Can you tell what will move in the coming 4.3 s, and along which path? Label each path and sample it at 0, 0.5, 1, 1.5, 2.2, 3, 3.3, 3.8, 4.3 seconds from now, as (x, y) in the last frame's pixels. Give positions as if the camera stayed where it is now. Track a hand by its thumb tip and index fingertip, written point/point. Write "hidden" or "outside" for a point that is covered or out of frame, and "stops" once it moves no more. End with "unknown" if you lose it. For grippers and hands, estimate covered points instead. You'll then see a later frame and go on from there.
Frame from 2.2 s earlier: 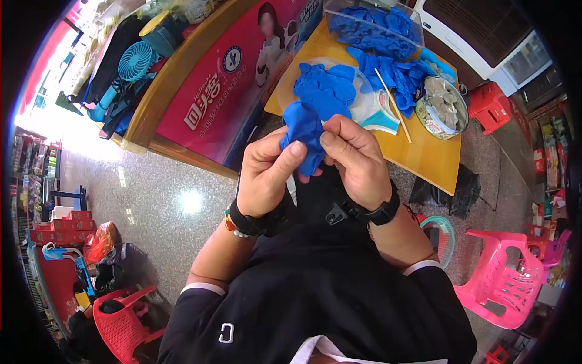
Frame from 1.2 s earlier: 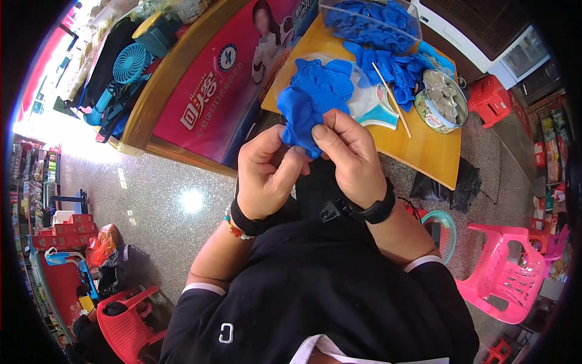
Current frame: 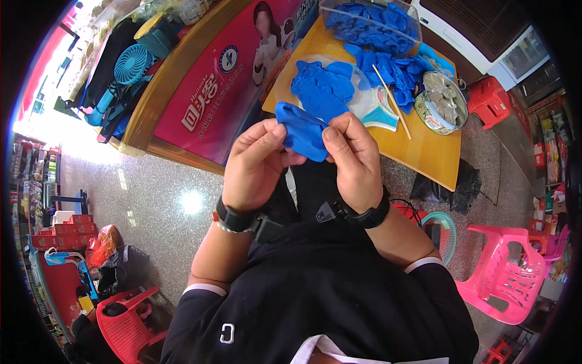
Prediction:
blue fabric piece: (303, 132) (305, 132) (285, 114) (307, 153) (311, 154) (276, 117) (281, 111) (283, 113) (287, 132)
left hand: (277, 127)/(290, 123) (291, 141)/(301, 120) (255, 113)/(284, 93) (306, 163)/(312, 162) (318, 181)/(307, 190) (278, 131)/(303, 136) (269, 130)/(288, 109) (265, 124)/(283, 97) (256, 125)/(296, 95)
right hand: (327, 129)/(328, 140) (315, 138)/(317, 145) (317, 148)/(317, 144) (314, 119)/(319, 132) (319, 116)/(318, 127) (317, 125)/(314, 137) (312, 133)/(318, 143) (302, 148)/(315, 151) (301, 146)/(320, 155)

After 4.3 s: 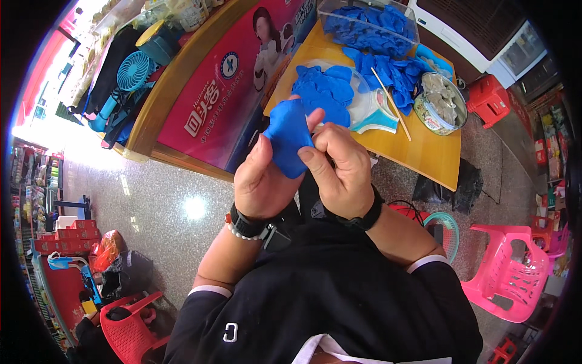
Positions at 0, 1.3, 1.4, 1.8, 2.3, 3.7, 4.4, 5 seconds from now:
blue fabric piece: (288, 136) (298, 144) (300, 144) (299, 141) (301, 136) (321, 147) (309, 141) (279, 124)
left hand: (258, 130)/(297, 100) (268, 129)/(311, 109) (272, 129)/(313, 110) (286, 138)/(297, 108) (272, 126)/(308, 108) (335, 188)/(334, 176) (254, 122)/(284, 125) (263, 116)/(278, 114)
right hand: (302, 150)/(321, 158) (315, 137)/(326, 142) (312, 141)/(323, 142) (321, 131)/(329, 132) (321, 133)/(328, 136) (319, 108)/(320, 118) (338, 93)/(325, 95) (392, 108)/(397, 103)

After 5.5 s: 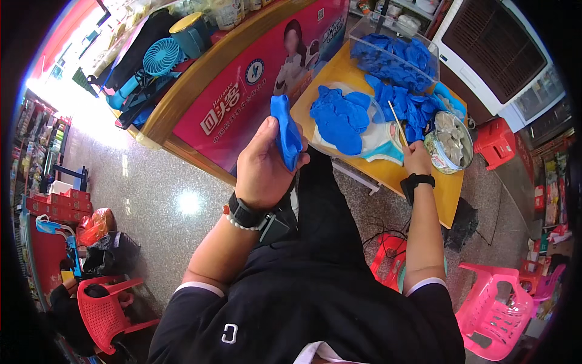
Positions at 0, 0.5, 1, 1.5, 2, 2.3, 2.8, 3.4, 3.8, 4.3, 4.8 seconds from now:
blue fabric piece: (286, 132) (264, 119) (274, 127) (289, 132) (278, 140) (285, 147) (285, 157) (286, 155) (277, 147) (281, 149) (282, 156)
wooden stick: (401, 130) (389, 115) (326, 171) (312, 168) (306, 170) (308, 173) (313, 170) (314, 174) (308, 169) (311, 170) (313, 176)
left hand: (272, 120)/(288, 122) (248, 111)/(265, 112) (251, 121)/(264, 107) (280, 132)/(290, 141) (262, 125)/(278, 132) (273, 133)/(283, 140) (291, 135)/(293, 138) (301, 142)/(301, 142) (254, 123)/(279, 114) (255, 124)/(279, 116) (255, 124)/(264, 124)
right hand: (405, 148)/(411, 150) (403, 159)/(398, 156) (360, 193)/(353, 185) (325, 189)/(320, 185) (324, 192)/(317, 189) (327, 195)/(317, 194) (331, 184)/(327, 176) (325, 185)/(319, 179) (323, 186)/(315, 182) (329, 189)/(317, 190) (328, 188)/(317, 191)

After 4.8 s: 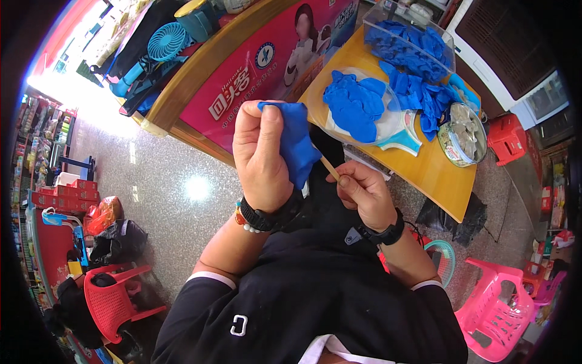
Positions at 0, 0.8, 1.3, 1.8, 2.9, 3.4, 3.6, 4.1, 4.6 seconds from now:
blue fabric piece: (296, 142) (295, 140) (308, 138) (303, 142) (319, 144) (299, 140) (320, 147) (313, 142) (310, 151)
wooden stick: (326, 164) (326, 159) (333, 156) (336, 157) hidden (332, 156) (333, 157) (337, 159) (341, 163)
left hand: (267, 107)/(277, 108) (267, 111)/(282, 102) (286, 116)/(297, 108) (281, 114)/(294, 107) (300, 112)/(303, 111) (272, 108)/(291, 99) (296, 116)/(314, 110) (289, 107)/(298, 93) (285, 109)/(287, 98)
right hand: (342, 177)/(330, 179) (341, 177)/(332, 177) (345, 172)/(336, 171) (349, 173)/(344, 171) (343, 173)/(334, 177) (345, 171)/(342, 158) (344, 176)/(337, 167) (343, 171)/(334, 163) (345, 173)/(338, 165)

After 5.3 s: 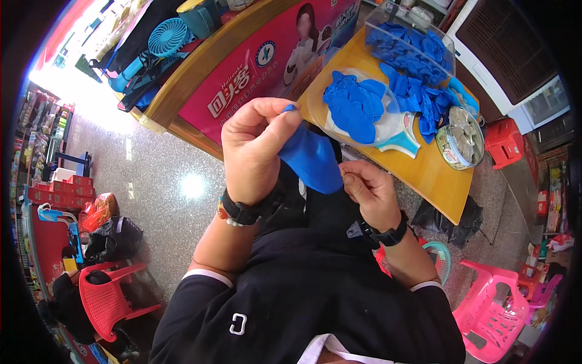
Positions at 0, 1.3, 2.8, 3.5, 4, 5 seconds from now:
blue fabric piece: (310, 157) (318, 137) (313, 109) (310, 127) (305, 139) (289, 146)
wooden stick: hidden (341, 156) (351, 145) (342, 148) (341, 156) (318, 151)
left hand: (287, 111)/(286, 103) (315, 124)/(312, 136) (308, 117)/(310, 93) (314, 125)/(321, 110) (283, 119)/(293, 119) (253, 101)/(282, 103)
right hand: (346, 177)/(338, 170) (351, 174)/(340, 170) (360, 160)/(356, 154) (352, 162)/(345, 156) (353, 171)/(345, 165) (342, 174)/(335, 169)

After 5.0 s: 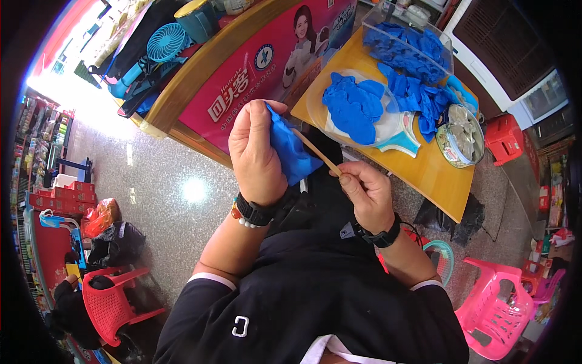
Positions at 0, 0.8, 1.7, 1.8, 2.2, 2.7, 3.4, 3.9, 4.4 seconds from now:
blue fabric piece: (289, 149) (303, 157) (277, 133) (276, 135) (345, 147) (336, 146) (341, 156) (341, 172) (329, 150)
wooden stick: (318, 153) (330, 161) (321, 154) (346, 144) (383, 91) (401, 103) (388, 108) (373, 102) (361, 116)
left hand: (252, 105)/(281, 107) (316, 130)/(314, 135) (252, 95)/(275, 96) (261, 96)/(279, 94) (340, 170)/(338, 139) (307, 127)/(307, 128) (330, 150)/(329, 152) (336, 151)/(337, 159) (300, 125)/(308, 131)
right hand: (342, 175)/(335, 171) (342, 171)/(339, 167) (349, 179)/(344, 177) (357, 174)/(351, 172) (362, 136)/(359, 136) (370, 142)/(370, 145) (359, 148)/(365, 141) (354, 146)/(355, 151) (339, 163)/(340, 163)

